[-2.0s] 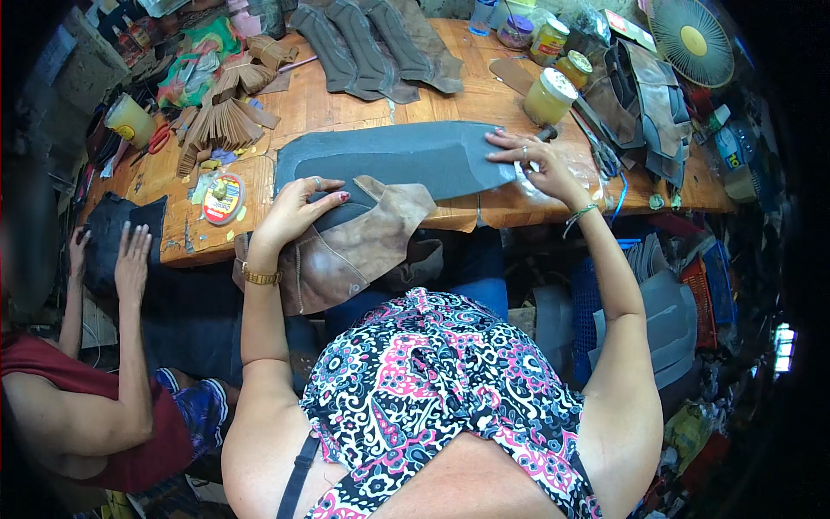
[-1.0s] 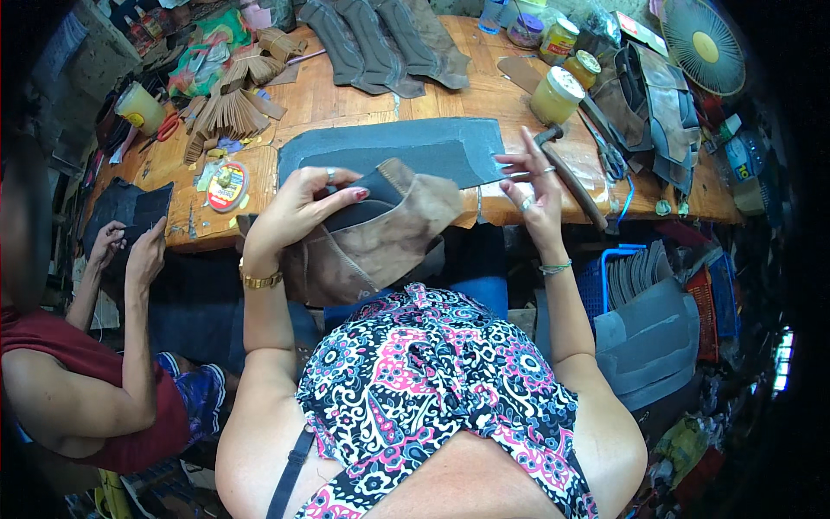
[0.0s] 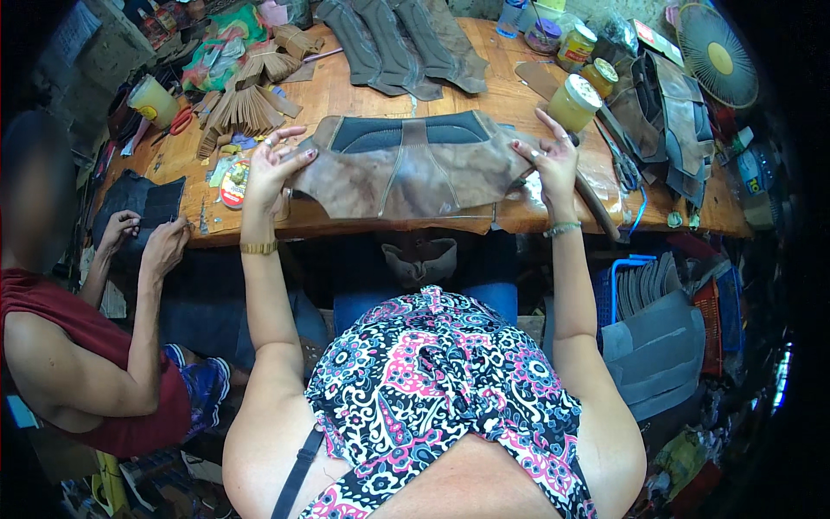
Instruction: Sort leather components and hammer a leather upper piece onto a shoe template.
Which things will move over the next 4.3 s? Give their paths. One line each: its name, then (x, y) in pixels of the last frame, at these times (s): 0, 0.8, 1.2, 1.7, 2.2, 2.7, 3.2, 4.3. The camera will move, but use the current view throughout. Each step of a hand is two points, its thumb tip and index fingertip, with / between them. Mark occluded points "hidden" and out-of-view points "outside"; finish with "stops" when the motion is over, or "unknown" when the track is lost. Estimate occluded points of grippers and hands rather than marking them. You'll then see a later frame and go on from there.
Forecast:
brown leather upper with black collar: (412, 166) (410, 152) (411, 148) (413, 148) (411, 154) stops
left hand: (313, 157)/(303, 130) (322, 138)/(305, 115) (327, 132)/(298, 112) (328, 130)/(299, 112) (323, 135)/(297, 117) (325, 137)/(298, 117) (326, 141)/(298, 116) (352, 162)/(329, 128)
right hand: (517, 146)/(535, 112) (504, 134)/(518, 108) (502, 132)/(516, 108) (500, 131)/(517, 109) (502, 137)/(520, 116) (501, 137)/(521, 115) (498, 137)/(518, 115) (475, 162)/(481, 128)

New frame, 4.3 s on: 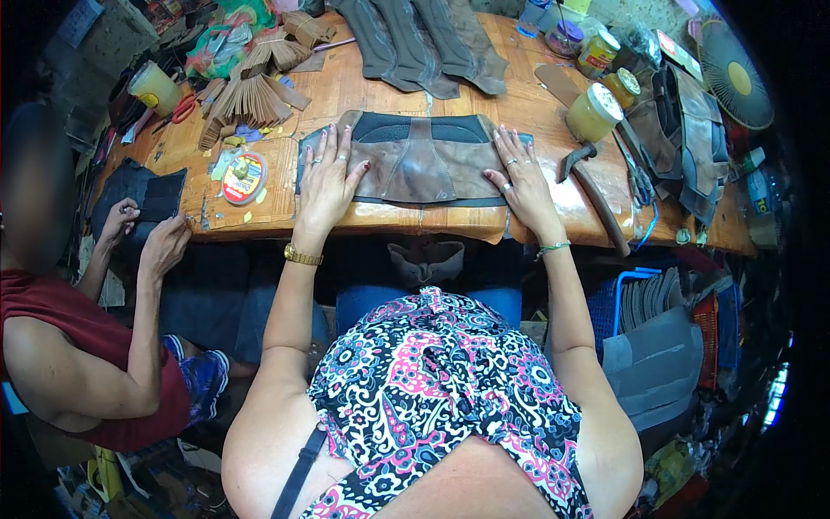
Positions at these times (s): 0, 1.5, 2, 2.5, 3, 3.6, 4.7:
brown leather upper with black collar: (420, 160) (447, 168) (440, 171) (429, 172) (433, 177) (426, 177) (422, 174)
wooden-handled hammer: (595, 197) (584, 167) (538, 169) (522, 171) (510, 169) (464, 175) (405, 168)
left hand: (364, 164)/(341, 128) (480, 156)/(450, 133) (472, 155)/(455, 128) (435, 148)/(441, 134) (434, 150)/(439, 134) (417, 147)/(438, 134) (409, 142)/(435, 128)
right hand: (489, 170)/(496, 135) (580, 190)/(588, 170) (540, 191)/(550, 168) (529, 198)/(538, 169) (509, 201)/(517, 167) (476, 201)/(478, 167) (420, 187)/(412, 150)

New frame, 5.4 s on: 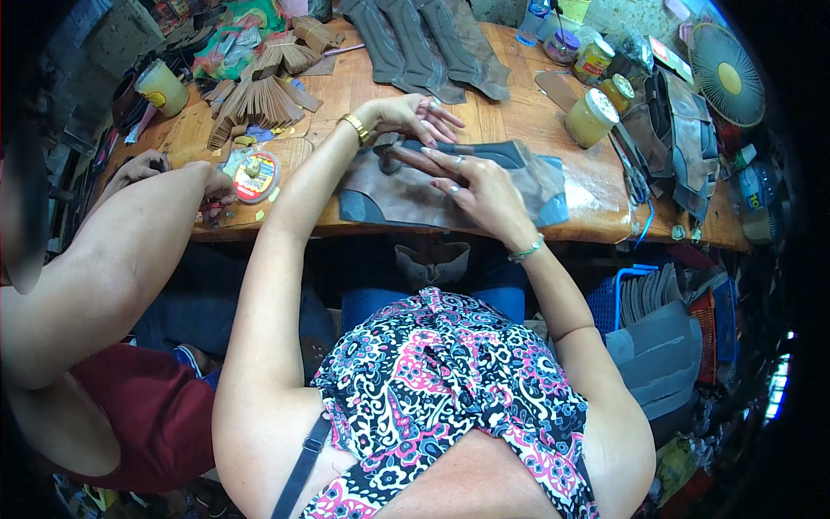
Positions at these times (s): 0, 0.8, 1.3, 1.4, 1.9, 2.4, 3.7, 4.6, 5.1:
brown leather upper with black collar: (438, 186) (451, 196) (467, 188) (468, 187) (468, 187) (478, 192) (699, 128) (678, 139) (678, 139)
dark gray template sheet: (450, 195) (460, 204) (460, 201) (461, 200) (463, 200) (474, 201) (704, 154) (671, 147) (671, 147)
wooden-handled hammer: (423, 163) (421, 140) (382, 165) (378, 161) (381, 176) (567, 169) (607, 221) stops
left hand: (428, 146)/(460, 127) (385, 199)/(381, 179) (411, 230)/(396, 190) (412, 229)/(396, 191) (414, 229)/(397, 201) (475, 176)/(447, 143) (521, 151)/(521, 120) (507, 169)/(505, 151) (508, 181)/(511, 162)
right hand: (438, 182)/(432, 152) (431, 164)/(426, 132) (396, 186)/(387, 153) (396, 186)/(386, 152) (401, 200)/(394, 164) (574, 194)/(591, 174) (728, 130)/(734, 126) (686, 162)/(695, 155) (686, 328)/(696, 331)

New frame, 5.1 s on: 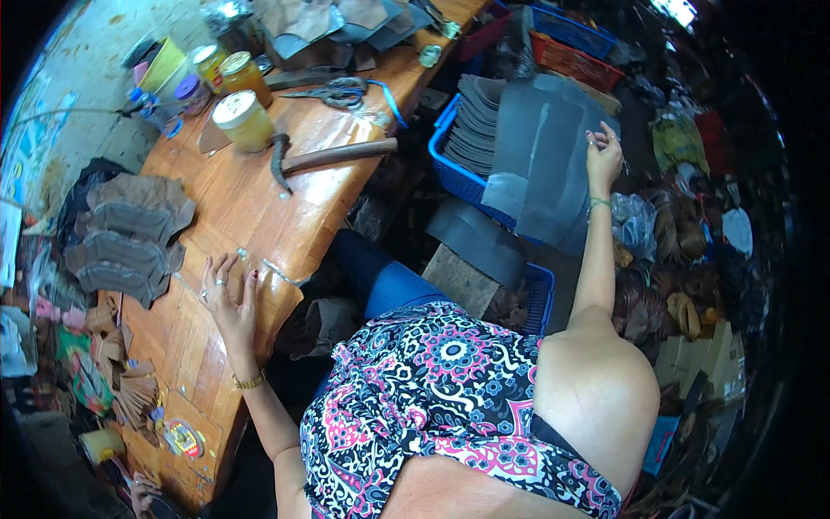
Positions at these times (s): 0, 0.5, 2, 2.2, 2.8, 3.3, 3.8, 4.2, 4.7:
dark gray template sheet: (551, 162) (556, 160) (585, 146) (616, 119) (459, 123) (203, 290) (184, 379) (158, 413) (158, 413)
brown leather upper with black collar: (143, 204) (143, 204) (143, 204) (143, 204) (143, 204) (143, 204) (143, 204) (143, 204) (129, 169)
left hand: (251, 273)/(237, 257) (466, 201)/(464, 179) (581, 127)/(575, 128) (592, 108)/(588, 109) (381, 122)/(339, 87) (227, 303)/(163, 310) (219, 368)/(199, 355) (220, 375)/(196, 366) (215, 382)/(192, 371)
right hand: (584, 132)/(597, 122) (578, 132)/(600, 115) (586, 134)/(583, 132) (587, 130)/(585, 128) (585, 128)/(599, 119) (343, 209)/(331, 148) (286, 214)/(247, 165) (181, 226)/(147, 213) (124, 179)/(103, 186)

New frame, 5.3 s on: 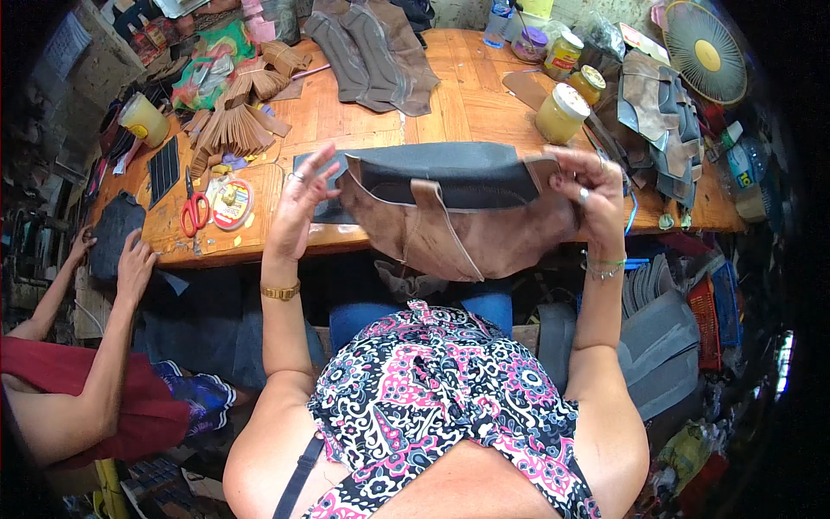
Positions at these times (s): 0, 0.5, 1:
brown leather upper with black collar: (447, 223) (442, 262) (422, 228)
left hand: (309, 180)/(318, 143) (339, 239)/(334, 233) (313, 213)/(312, 191)
right hand: (554, 186)/(553, 152) (546, 232)/(538, 203) (535, 208)/(544, 182)

